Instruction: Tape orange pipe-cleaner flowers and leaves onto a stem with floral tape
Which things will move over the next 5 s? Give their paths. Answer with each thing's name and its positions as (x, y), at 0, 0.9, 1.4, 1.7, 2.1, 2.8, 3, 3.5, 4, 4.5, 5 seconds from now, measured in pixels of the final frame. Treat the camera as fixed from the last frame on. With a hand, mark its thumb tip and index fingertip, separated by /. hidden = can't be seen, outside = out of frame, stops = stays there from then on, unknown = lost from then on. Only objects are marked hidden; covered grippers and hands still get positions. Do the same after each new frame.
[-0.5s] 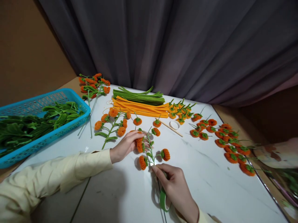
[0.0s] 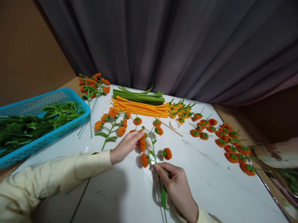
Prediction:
stem with orange pipe-cleaner flowers and leaves: (153, 151) (149, 155) (150, 155) (150, 154) (152, 153) (162, 145) (179, 135) (150, 146) (151, 142) stops
green floral tape roll: (166, 198) (161, 201) (162, 201) (163, 200) (171, 199) (178, 194) (190, 191) (159, 188) (162, 178) (160, 182) (160, 182)
left hand: (145, 130)/(147, 139) (153, 142)/(146, 132) (151, 142)/(148, 132) (151, 141)/(149, 131) (151, 140)/(151, 130) (152, 132)/(147, 117) (155, 137)/(154, 129) (154, 140)/(157, 142) unknown
right hand: (155, 164)/(152, 172) (151, 166)/(149, 178) (151, 167)/(148, 177) (151, 166)/(150, 178) (154, 166)/(152, 175) (165, 161)/(164, 170) (178, 157)/(181, 173) (150, 157)/(152, 170) (149, 156)/(151, 165) stops

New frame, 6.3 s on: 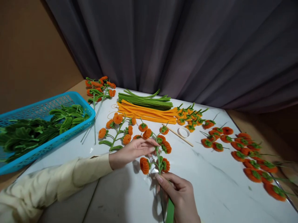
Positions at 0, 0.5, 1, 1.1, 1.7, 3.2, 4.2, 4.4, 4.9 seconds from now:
green floral tape roll: (169, 212) (168, 219) (166, 217) (166, 217) (165, 218) (165, 216) (167, 213) (167, 211) (168, 210)
left hand: (156, 150)/(159, 147) (157, 151)/(157, 154) (158, 152)/(151, 156) (158, 153)/(151, 156) (162, 156)/(155, 158) (159, 159)/(157, 154) (157, 169)/(159, 152) (157, 168)/(158, 152) (157, 166)/(158, 151)
right hand: (156, 176)/(157, 187) (155, 178)/(155, 192) (155, 179)/(154, 189) (155, 178)/(154, 189) (155, 177)/(156, 194) (155, 176)/(156, 191) (155, 175)/(155, 186) stops

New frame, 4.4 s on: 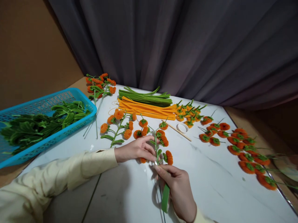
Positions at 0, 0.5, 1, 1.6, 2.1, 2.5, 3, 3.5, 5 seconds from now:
left hand: (157, 159)/(158, 145) (156, 157)/(158, 144) (151, 155)/(158, 144) (152, 152)/(157, 142) (156, 144)/(158, 143) (156, 144)/(158, 142) (152, 147)/(152, 148) (174, 150)/(163, 136) (157, 144)/(160, 140)

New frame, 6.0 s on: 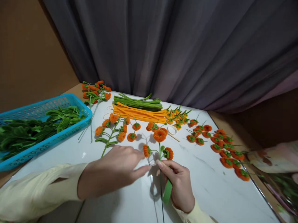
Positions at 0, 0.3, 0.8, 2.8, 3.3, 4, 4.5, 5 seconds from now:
stem with orange pipe-cleaner flowers and leaves: (160, 146) (166, 148) (167, 150) (189, 167) (179, 146) (164, 146) stops
green floral tape roll: (167, 192) (173, 197) (173, 197) outside (182, 202) (171, 196) (179, 199) (181, 199)
left hand: (149, 166)/(141, 163) (164, 147)/(154, 146) (172, 162)/(165, 164) (185, 186)/(193, 173) (162, 145)/(167, 150) (169, 151)/(168, 153) (169, 150)/(169, 154) (171, 153)/(167, 156)
right hand: (157, 161)/(158, 172) (164, 164)/(163, 176) (164, 164)/(163, 174) (188, 202)/(182, 207) (176, 166)/(171, 174) (160, 162)/(163, 174) (166, 167)/(160, 172) (165, 168)/(163, 176)

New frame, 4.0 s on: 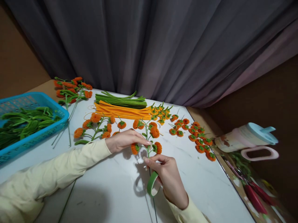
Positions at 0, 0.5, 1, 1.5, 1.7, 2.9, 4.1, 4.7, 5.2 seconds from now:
green floral tape roll: (154, 184) (160, 185) (162, 185) (156, 185) (155, 186) (157, 187) (163, 184) stops
left hand: (151, 145)/(151, 146) (152, 144)/(152, 147) (153, 146)/(150, 149) (153, 143)/(148, 148) (154, 142)/(146, 149) (155, 141)/(148, 147) (153, 137)/(143, 145) (151, 139)/(148, 138) (145, 139)/(148, 138)
right hand: (143, 156)/(147, 166) (149, 159)/(145, 165) (148, 160)/(147, 168) (147, 157)/(147, 168) (147, 157)/(146, 166) (149, 157)/(149, 167) (152, 156)/(151, 162) (151, 157)/(150, 165) (149, 158)/(147, 166)

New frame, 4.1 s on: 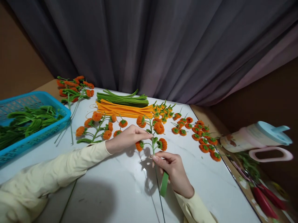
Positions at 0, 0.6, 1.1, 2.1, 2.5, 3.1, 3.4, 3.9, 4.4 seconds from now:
stem with orange pipe-cleaner flowers and leaves: (152, 138) (152, 139) (150, 141) (201, 142) (191, 141) (154, 135) (143, 137) (137, 144) (135, 145)
green floral tape roll: (164, 184) (164, 184) (163, 186) outside (205, 204) (168, 176) (156, 175) (152, 186) (153, 188)
single orange pipe-cleaner flower: (175, 131) (175, 131) (175, 131) (177, 132) (177, 132) (131, 155) (123, 153) (135, 149) (140, 152)
left hand: (154, 136)/(144, 144) (152, 138)/(149, 137) (146, 138)/(149, 137) unknown
right hand: (153, 155)/(152, 161) (152, 156)/(151, 164) (150, 157)/(148, 165) (198, 175)/(194, 180) (190, 166)/(186, 168) (155, 150)/(155, 157) (145, 151)/(145, 159) (138, 160)/(136, 170) (136, 166)/(135, 167)

